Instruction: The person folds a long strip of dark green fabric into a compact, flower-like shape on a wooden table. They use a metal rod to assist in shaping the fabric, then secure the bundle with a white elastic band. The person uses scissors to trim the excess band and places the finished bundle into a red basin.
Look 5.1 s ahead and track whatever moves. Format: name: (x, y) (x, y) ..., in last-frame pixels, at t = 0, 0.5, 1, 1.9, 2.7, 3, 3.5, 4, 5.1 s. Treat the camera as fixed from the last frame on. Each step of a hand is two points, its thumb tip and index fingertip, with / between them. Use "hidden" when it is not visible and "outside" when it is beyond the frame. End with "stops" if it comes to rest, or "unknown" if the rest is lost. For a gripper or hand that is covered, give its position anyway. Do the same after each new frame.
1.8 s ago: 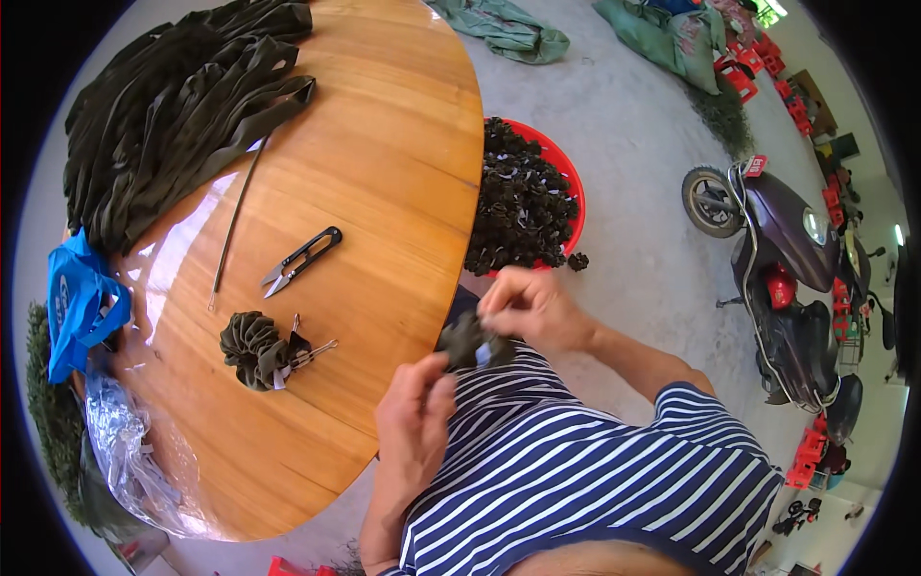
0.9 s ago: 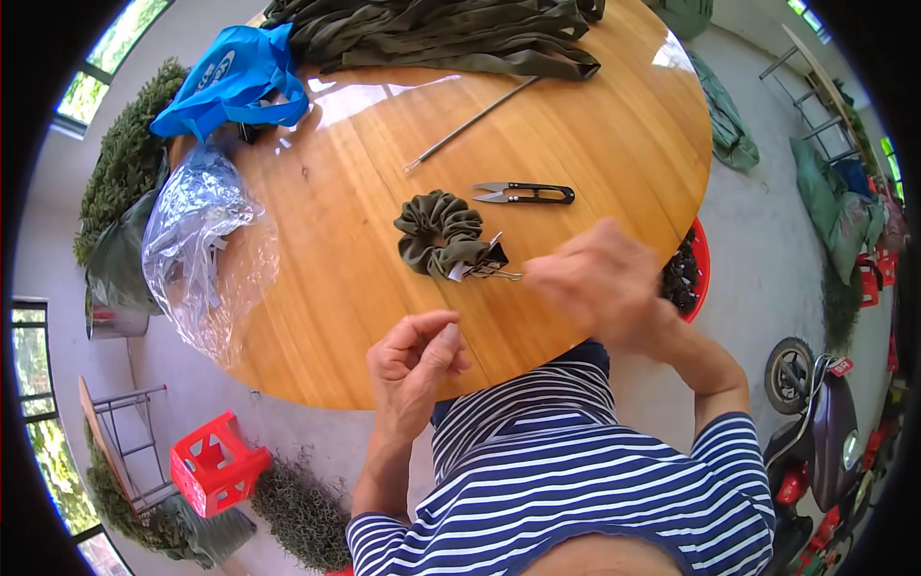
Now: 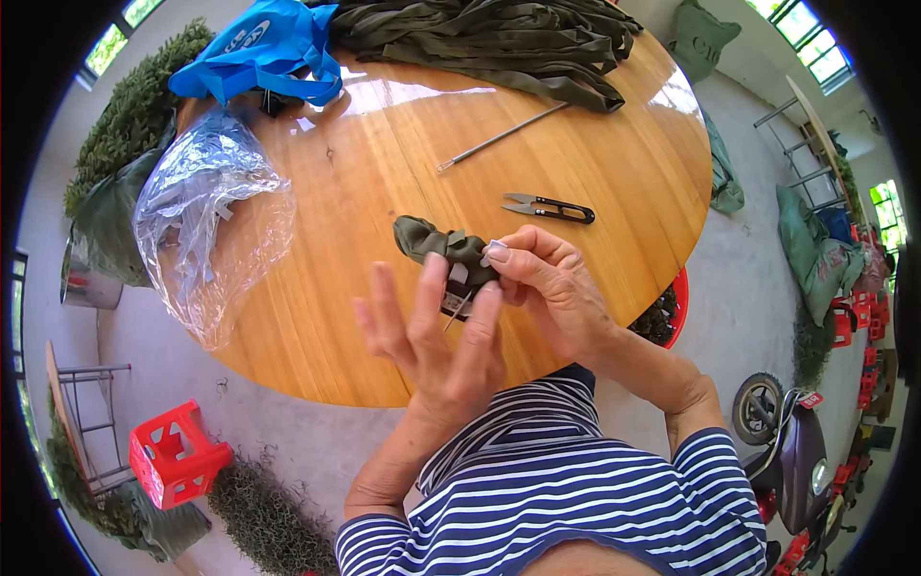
dark green fabric scrunchie: (443, 249) (493, 218) (512, 258) (513, 292) (510, 238) (515, 275) (530, 299) (545, 298) (550, 351)
black binder clip: (458, 301) (435, 236) (469, 263) (488, 254) (466, 200) (476, 237) (522, 262) (554, 258) (542, 275)
left hand: (469, 301)/(479, 286) (490, 294)/(477, 262) (481, 312)/(480, 291) (478, 283)/(478, 269) (470, 276)/(472, 253) (472, 308)/(480, 293) (498, 314)/(503, 297) (520, 307)/(543, 297) (531, 322)/(533, 320)
right hand: (500, 249)/(498, 255) (498, 274)/(490, 271) (492, 306)/(494, 303) outside (645, 319)/(637, 330) (587, 353)/(582, 350) (557, 324)/(553, 326) (612, 370)/(592, 372) (556, 259)/(536, 242)

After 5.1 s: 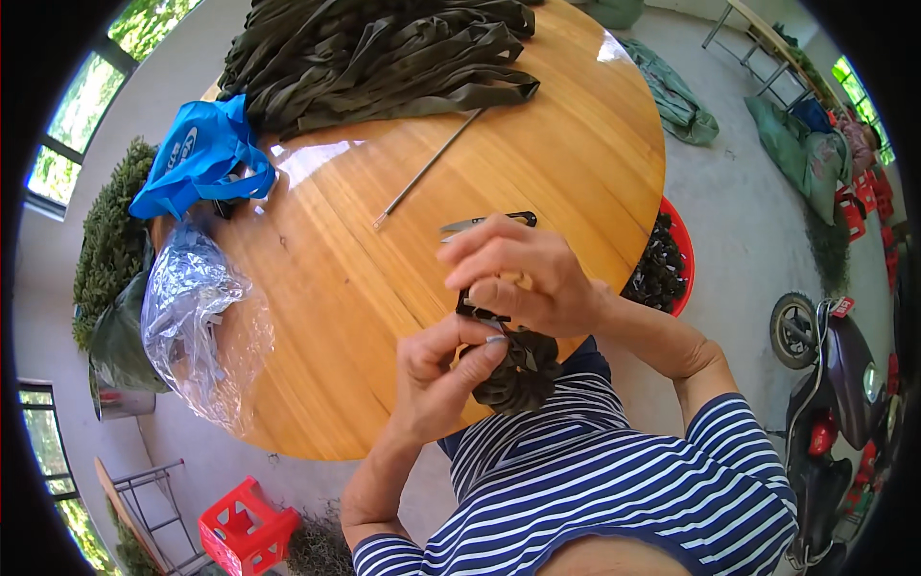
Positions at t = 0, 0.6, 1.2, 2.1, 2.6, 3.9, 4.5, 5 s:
dark green fabric scrunchie: (518, 370) (498, 360) (487, 345) (474, 348) (453, 356) (466, 348) stops
black binder clip: (481, 305) (473, 307) (440, 186) stops
left hand: (488, 349)/(491, 346) (490, 357)/(487, 349) (471, 340)/(471, 335) (442, 314)/(453, 307) (431, 294)/(438, 283) (443, 316)/(446, 306) (451, 325)/(451, 316) (451, 318)/(452, 314)
right hand: (477, 292)/(461, 277) (434, 267)/(458, 311) (450, 227)/(458, 219) (458, 276)/(461, 288) (445, 310)/(443, 309) (465, 305)/(452, 284) (468, 284)/(454, 291) (461, 305)/(447, 304)

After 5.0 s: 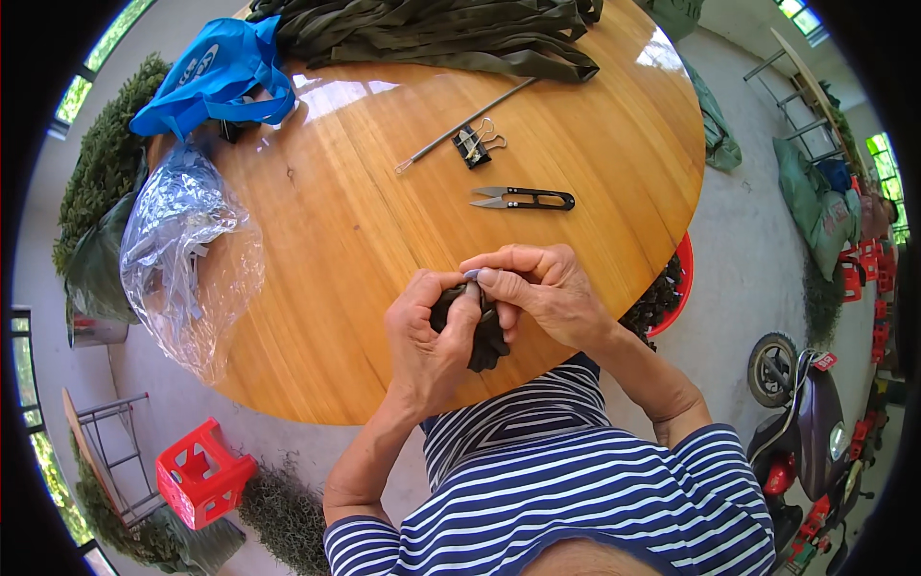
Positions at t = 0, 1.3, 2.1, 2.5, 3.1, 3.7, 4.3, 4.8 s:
dark green fabric scrunchie: (479, 328) (492, 358) (499, 335) (493, 339) (487, 343) (599, 358) hidden hidden
left hand: (470, 288)/(471, 284) (483, 288)/(486, 302) (519, 328)/(504, 307) (508, 322)/(495, 318) (454, 302)/(465, 303) (559, 353)/(562, 352) (563, 343)/(560, 339) (294, 326)/(302, 320)
right hand: (485, 276)/(467, 272) (495, 300)/(502, 296) (515, 312)/(533, 300) (503, 285)/(506, 282) (483, 305)/(497, 297) (616, 358)/(627, 352) (680, 230)/(676, 232) (455, 72)/(466, 88)

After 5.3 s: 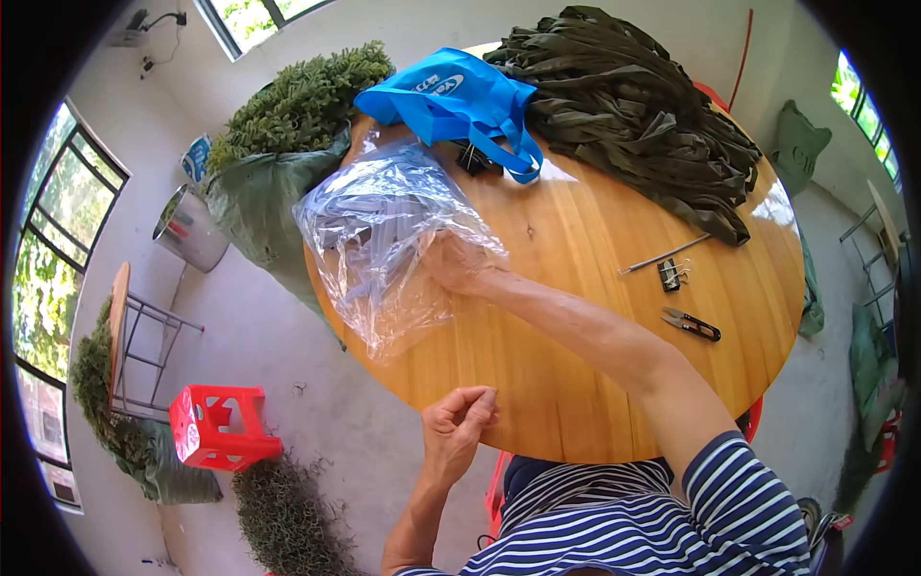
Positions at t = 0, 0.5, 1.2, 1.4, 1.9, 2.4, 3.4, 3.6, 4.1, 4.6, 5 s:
black binder clip: (671, 274) (671, 274) (671, 274) (669, 275) (665, 280) (660, 285) (681, 309) (676, 314) (691, 291) (749, 267) (735, 271)
white elastic band: hidden (509, 320) (660, 78) (613, 292) (564, 329) (544, 312) (558, 310) (556, 309) (562, 313) (641, 286) (622, 309)
left hand: (484, 392)/(489, 391) (578, 377)/(596, 350) (660, 185)/(669, 166) (739, 366)/(759, 350) (677, 349)/(681, 344) (654, 281)/(651, 290) (664, 318)/(656, 330) (667, 319)/(658, 333) (647, 325)/(635, 332) (593, 294)/(583, 296) (616, 299)/(606, 302)
right hand: (423, 250)/(423, 247) (607, 394)/(609, 394) (709, 340)/(703, 335) (633, 300)/(633, 250) (653, 274)/(658, 254) (672, 260)/(669, 265) (692, 259)/(684, 300) (687, 265)/(679, 305) (698, 253)/(695, 285) (751, 236)/(755, 260) (630, 312)/(624, 294)

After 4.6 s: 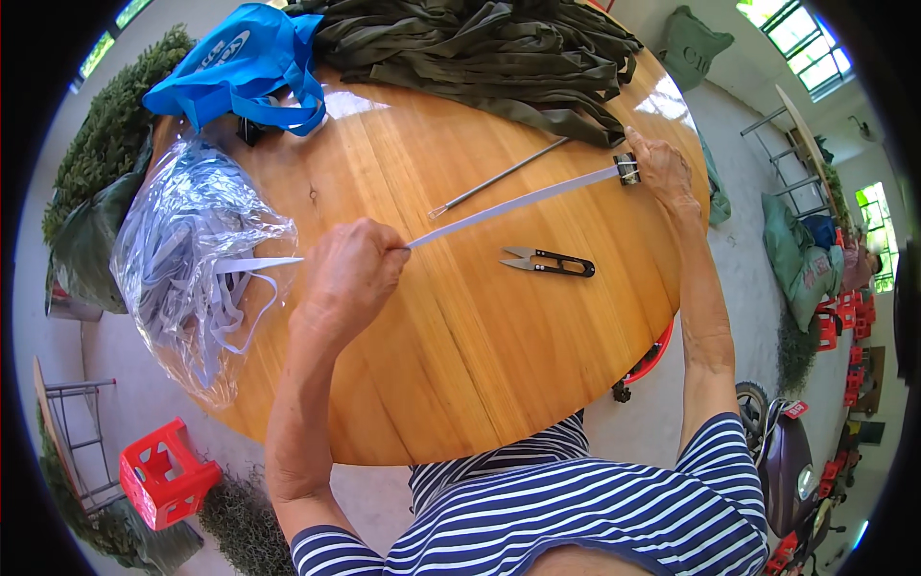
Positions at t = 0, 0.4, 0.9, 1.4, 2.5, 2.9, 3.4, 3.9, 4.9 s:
black binder clip: (627, 168) (604, 180) stops
thin metal rod: (498, 177) (498, 177) (498, 177) (477, 184) (359, 434) (375, 431) (374, 433) (375, 434) (388, 439)
white elastic band: (475, 219) (444, 260) (494, 232) (478, 250) (513, 250) (497, 250) stops
left hand: (399, 252)/(390, 256) (430, 252)/(422, 255) (427, 272)/(418, 281) (427, 253)/(413, 265) (332, 361)/(357, 345) (359, 364)/(378, 352) (358, 362)/(381, 353) (370, 367)/(374, 359) (398, 377)/(390, 371)
right hand: (627, 132)/(635, 159) (455, 261)/(444, 240) (582, 204)/(587, 208) (482, 190)/(474, 170) (395, 306)/(410, 307) (392, 351)/(405, 352) (396, 349)/(409, 350) (405, 347)/(418, 345) (396, 353)/(406, 356)

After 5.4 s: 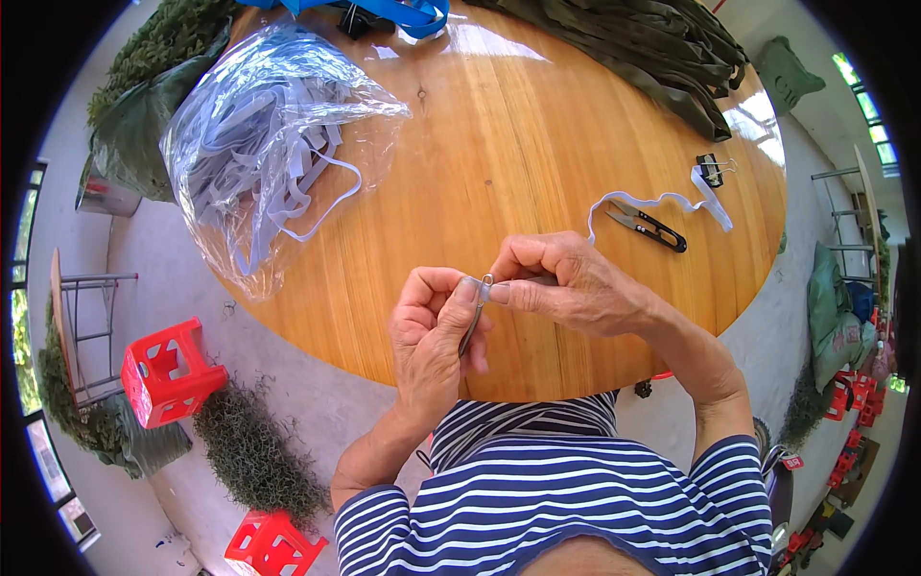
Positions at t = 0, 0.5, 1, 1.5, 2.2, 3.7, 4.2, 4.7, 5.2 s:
thin metal rod: (466, 346) (479, 294) (474, 301) hidden hidden (446, 271) (446, 271) (473, 274) (603, 178)
white elastic band: (612, 196) (628, 198) (617, 206) (619, 205) (627, 206) (682, 192) (682, 192) (682, 192) (681, 202)
dark green fabric strip: hidden hidden hidden hidden hidden (456, 157) (455, 148) (506, 135) (491, 155)
left hand: (465, 282)/(465, 288) (465, 297)/(461, 297) (471, 309)/(472, 303) (502, 315)/(501, 306) (472, 287)/(478, 286) (401, 142)/(432, 158) (442, 108)/(462, 120) (355, 89)/(391, 62) (400, 168)/(418, 147)
right hand: (495, 296)/(501, 292) (504, 287)/(510, 282) (494, 307)/(492, 286) (489, 279)/(494, 272) (503, 312)/(518, 307) (500, 297)/(494, 288) (507, 362)/(504, 354) (504, 282)/(507, 278) (618, 231)/(609, 238)

